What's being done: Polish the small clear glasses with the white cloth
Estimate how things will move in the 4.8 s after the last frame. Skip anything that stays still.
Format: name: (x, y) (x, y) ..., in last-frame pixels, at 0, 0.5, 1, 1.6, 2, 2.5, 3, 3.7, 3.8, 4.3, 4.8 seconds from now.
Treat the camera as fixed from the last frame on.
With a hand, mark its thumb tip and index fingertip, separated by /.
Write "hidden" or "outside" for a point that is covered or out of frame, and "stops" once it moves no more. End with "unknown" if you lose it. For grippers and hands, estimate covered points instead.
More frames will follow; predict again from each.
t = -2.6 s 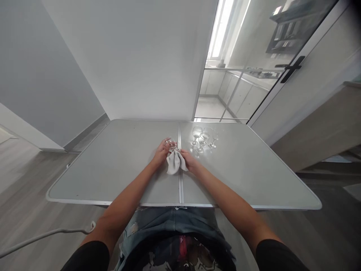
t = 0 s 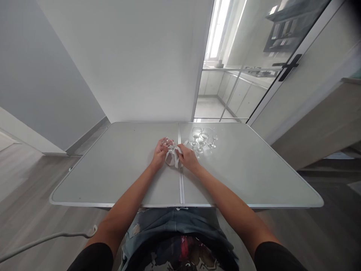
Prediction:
small clear stemmed glass: (169, 148) (171, 147) (170, 148) (169, 145) (168, 145) (158, 142) (159, 143) (166, 147) (170, 150) (176, 155) (177, 153)
white cloth: (175, 157) (180, 146) (174, 157) (173, 161) (174, 158) (175, 149) (172, 157) (179, 150) (180, 152) (181, 154) (183, 161)
left hand: (166, 146)/(167, 139) (171, 147)/(173, 141) (171, 148)/(171, 138) (166, 146)/(169, 139) (167, 145)/(169, 139) (157, 142)/(157, 135) (165, 143)/(157, 136) (172, 148)/(167, 140) (175, 151)/(171, 142) (180, 158)/(180, 151) (178, 153)/(176, 157)
right hand: (177, 150)/(177, 150) (179, 151)/(178, 143) (178, 149)/(175, 141) (173, 152)/(174, 154) (173, 153)/(174, 154) (182, 145)/(179, 143) (170, 157)/(171, 154) (174, 154)/(175, 139) (175, 152)/(176, 138) (178, 149)/(174, 143) (190, 138)/(178, 139)

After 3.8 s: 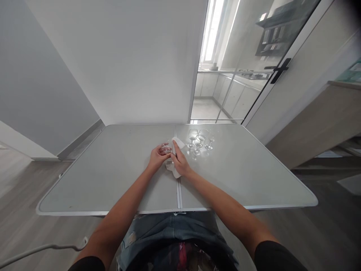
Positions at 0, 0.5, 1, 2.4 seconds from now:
small clear stemmed glass: (166, 153) (173, 157) stops
white cloth: (177, 155) (178, 157) (180, 164) (175, 151)
left hand: (172, 154)/(168, 144) (177, 161)/(177, 153) (174, 156)/(173, 160) (173, 155)/(172, 161)
right hand: (172, 154)/(173, 140) (175, 152)/(171, 145) (187, 141)/(175, 142) (171, 152)/(167, 144)

